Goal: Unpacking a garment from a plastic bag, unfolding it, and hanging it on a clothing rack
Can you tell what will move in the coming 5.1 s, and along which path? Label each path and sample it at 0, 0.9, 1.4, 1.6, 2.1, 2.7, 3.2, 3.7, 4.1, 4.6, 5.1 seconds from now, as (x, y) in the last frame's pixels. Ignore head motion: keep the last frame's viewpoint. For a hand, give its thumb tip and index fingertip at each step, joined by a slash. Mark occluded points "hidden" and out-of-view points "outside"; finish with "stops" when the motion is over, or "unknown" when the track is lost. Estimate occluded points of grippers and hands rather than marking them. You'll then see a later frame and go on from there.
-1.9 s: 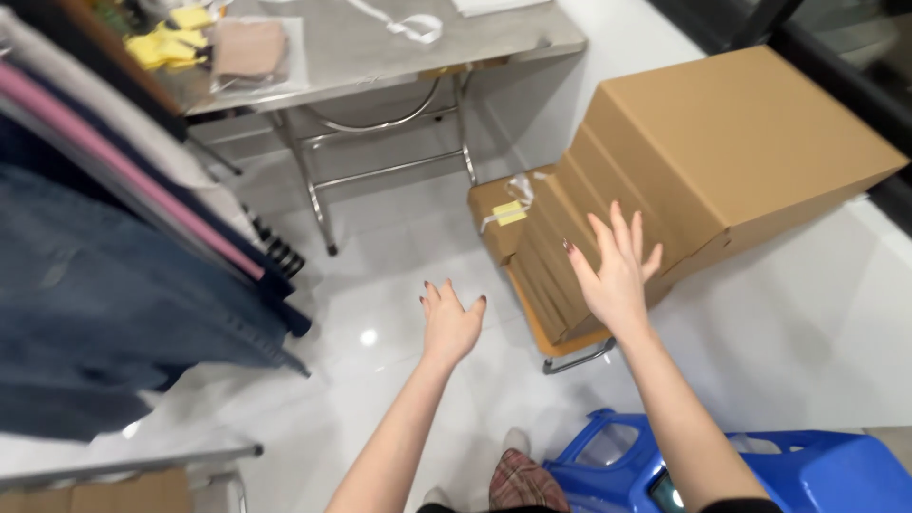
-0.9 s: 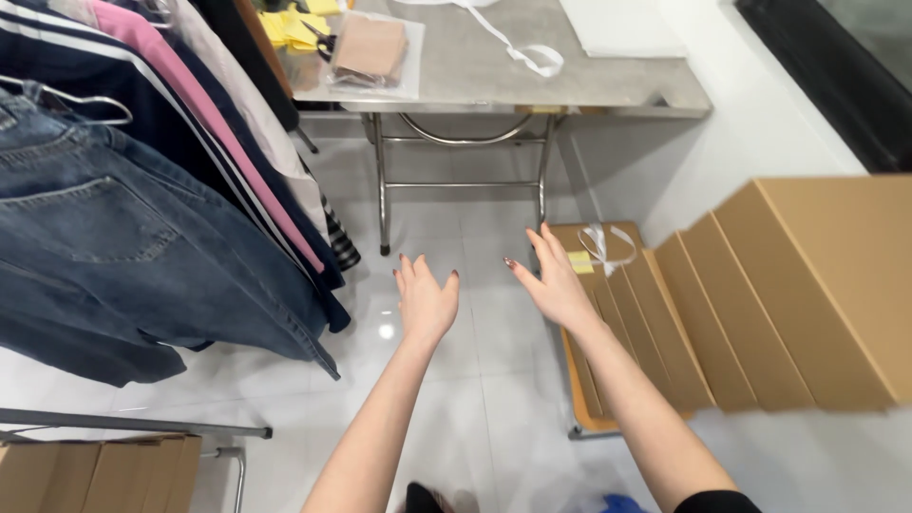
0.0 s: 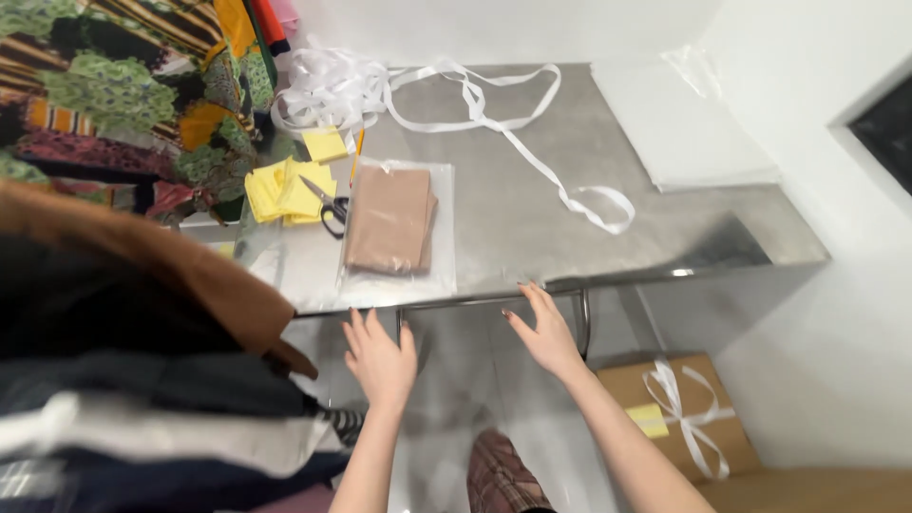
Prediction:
folded brown garment: (389, 219) (389, 222) (408, 208) (435, 200) (541, 169) (507, 141) (470, 167) (470, 177) (470, 179) (465, 153) (487, 106)
clear plastic zip bag: (398, 231) (397, 225) (417, 209) (443, 202) (550, 173) (532, 125) (502, 161) (502, 176) (502, 168) (510, 151) (514, 132)
left hand: (404, 328)/(372, 313) (364, 217)/(346, 240) (395, 210)/(377, 231) (422, 195)/(406, 214) (526, 185)/(513, 189) (462, 133)/(473, 140) (439, 165)/(433, 176) (450, 180)/(440, 192) (450, 180)/(440, 189) (449, 146)/(443, 147) (469, 84)/(474, 87)
right hand: (504, 312)/(520, 287) (439, 215)/(446, 220) (446, 207)/(453, 209) (474, 200)/(472, 200) (580, 160)/(585, 164) (492, 119)/(495, 124) (504, 153)/(500, 148) (573, 162)/(583, 165) (573, 157)/(577, 158) (581, 154)/(585, 147) (567, 188)/(568, 187)

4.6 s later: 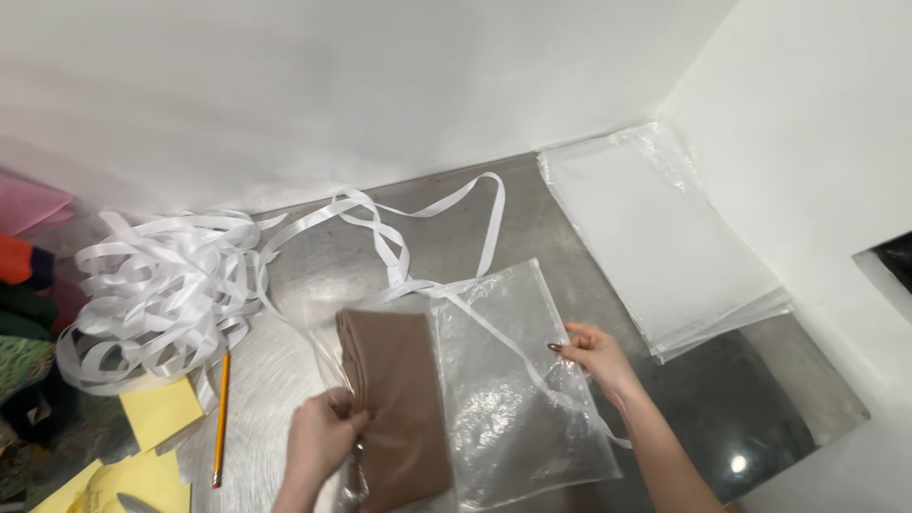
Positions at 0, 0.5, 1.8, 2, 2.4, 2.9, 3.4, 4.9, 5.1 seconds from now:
folded brown garment: (395, 406) (415, 292) (425, 303) stops
clear plastic zip bag: (463, 396) (461, 343) (432, 340) (433, 341) (433, 355) (439, 362) (435, 360) (446, 352) (447, 351)
left hand: (366, 416)/(356, 422) (381, 276)/(389, 272) (432, 468)/(435, 435) (424, 478)/(428, 440) (543, 491)/(539, 495) (581, 427)/(589, 465) (558, 433)/(559, 454) (470, 488)/(468, 489) (474, 486)/(467, 488)
right hand: (560, 350)/(561, 326) (548, 396)/(548, 389) (552, 408)/(537, 418) (574, 402)/(559, 410) (577, 407)/(581, 429) (578, 425)/(592, 449) (572, 425)/(594, 451) (600, 383)/(622, 410) (601, 383)/(621, 409)

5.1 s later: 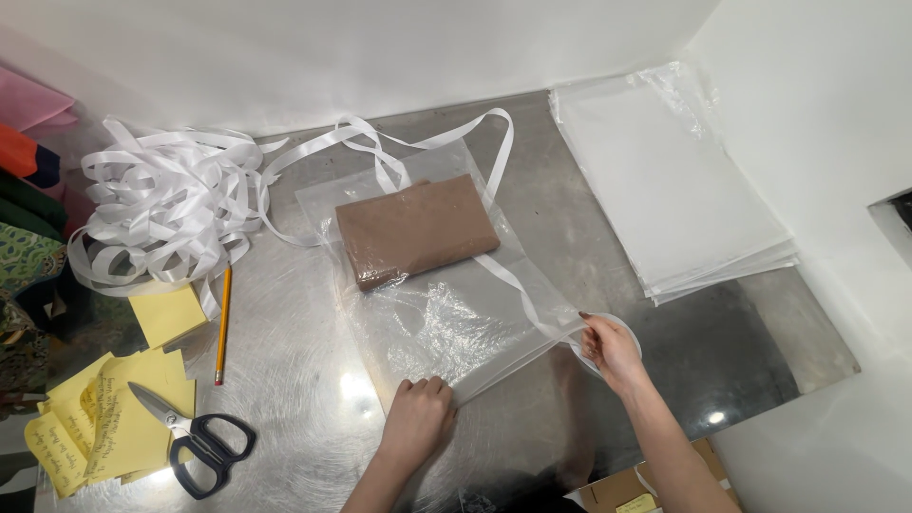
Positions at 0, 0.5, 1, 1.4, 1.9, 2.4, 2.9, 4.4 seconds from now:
folded brown garment: (416, 231) (416, 231) (416, 231) (416, 231) (416, 231) (416, 231) (404, 207) (548, 393)
clear plastic zip bag: (433, 278) (432, 279) (433, 278) (432, 281) (436, 282) (425, 264) (426, 252) (434, 276)
left hand: (452, 403)/(445, 405) (460, 407)/(444, 403) (472, 399)/(450, 397) (477, 380)/(469, 386) (476, 360)/(470, 372) (489, 354)/(478, 361) (363, 247)/(358, 239) (442, 314)/(422, 278)
right hand: (583, 316)/(599, 340) (580, 317)/(596, 340) (579, 318)/(593, 339) (577, 320)/(595, 342) (542, 371)/(535, 378) (428, 267)/(425, 264) (412, 231)/(420, 245) (557, 377)/(551, 365)

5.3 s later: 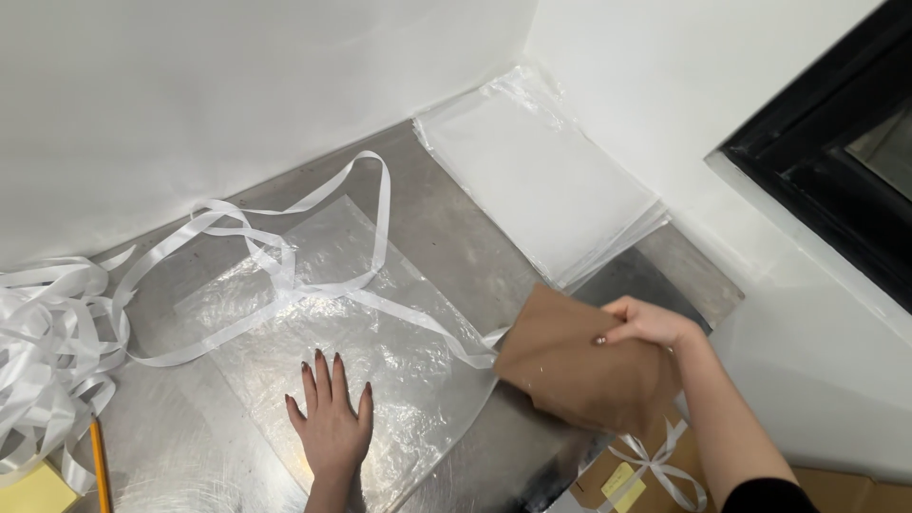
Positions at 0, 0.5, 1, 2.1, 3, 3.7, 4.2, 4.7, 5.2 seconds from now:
folded brown garment: (584, 363) (570, 317) (567, 339) (563, 329) stops
clear plastic zip bag: (342, 349) (342, 349) (342, 349) (345, 385) (383, 394) (544, 165) (523, 172) (527, 173) (555, 178)
left hand: (366, 387)/(337, 357) (366, 388)/(336, 358) (318, 470)/(271, 469) (319, 489)/(333, 503) (306, 479)/(320, 509) (529, 244)/(538, 260) (527, 228)/(526, 242) (524, 228)/(533, 223) (548, 216)/(544, 216)
right hand: (595, 342)/(581, 338) (573, 286)/(568, 284) (568, 316)/(565, 306) (467, 349)/(484, 354) (494, 284)/(514, 302) (647, 131)/(656, 125) (630, 211)/(639, 209) (606, 206)/(608, 214) (642, 234)/(639, 240)

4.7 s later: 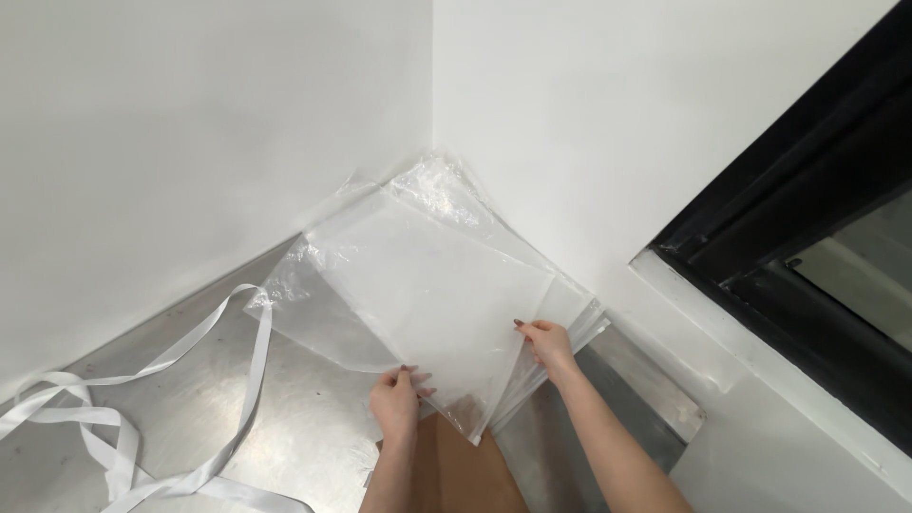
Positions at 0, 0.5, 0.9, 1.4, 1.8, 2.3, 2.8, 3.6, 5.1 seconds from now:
folded brown garment: (456, 467) (456, 467) (456, 467) outside outside outside outside outside outside
clear plastic zip bag: (413, 299) (455, 293) (461, 283) stops
long white ribbon strand: (164, 486) (164, 486) (164, 486) (164, 486) (164, 486) (164, 486) (164, 486) (207, 446) outside
left hand: (401, 381)/(416, 370) (437, 355)/(437, 351) (393, 430)/(380, 430) (389, 485)/(370, 501) outside/(298, 508) outside outside outside outside
right hand: (517, 323)/(521, 335) (568, 350)/(566, 356) (534, 443)/(539, 443) outside/(467, 491) outside outside outside outside/(302, 492) outside

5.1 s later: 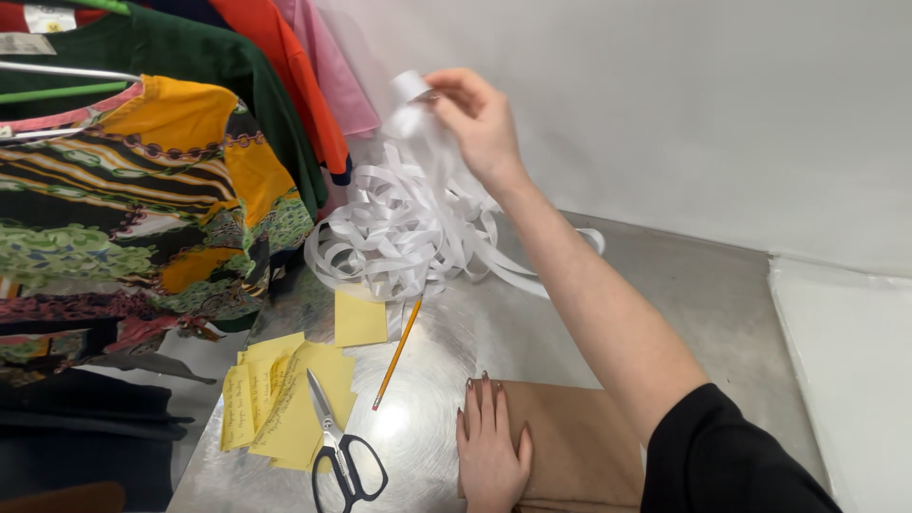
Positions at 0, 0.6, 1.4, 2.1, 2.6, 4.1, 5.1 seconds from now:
folded brown garment: (559, 449) (559, 449) (559, 449) (554, 447) (635, 471) (600, 421) (640, 439)
long white ribbon strand: (463, 214) (510, 258) (450, 258) (476, 266) stops
left hand: (525, 427)/(500, 387) (522, 426)/(498, 386) (524, 429)/(499, 388) (487, 454)/(466, 430) (578, 506)/(561, 489) (522, 347)/(514, 345) (556, 404)/(553, 405)
right hand: (434, 102)/(425, 82) (514, 286)/(529, 272) (449, 262)/(445, 258) (622, 477)/(638, 483) (717, 464)/(724, 476) (731, 486)/(738, 479) (725, 485)/(720, 480)

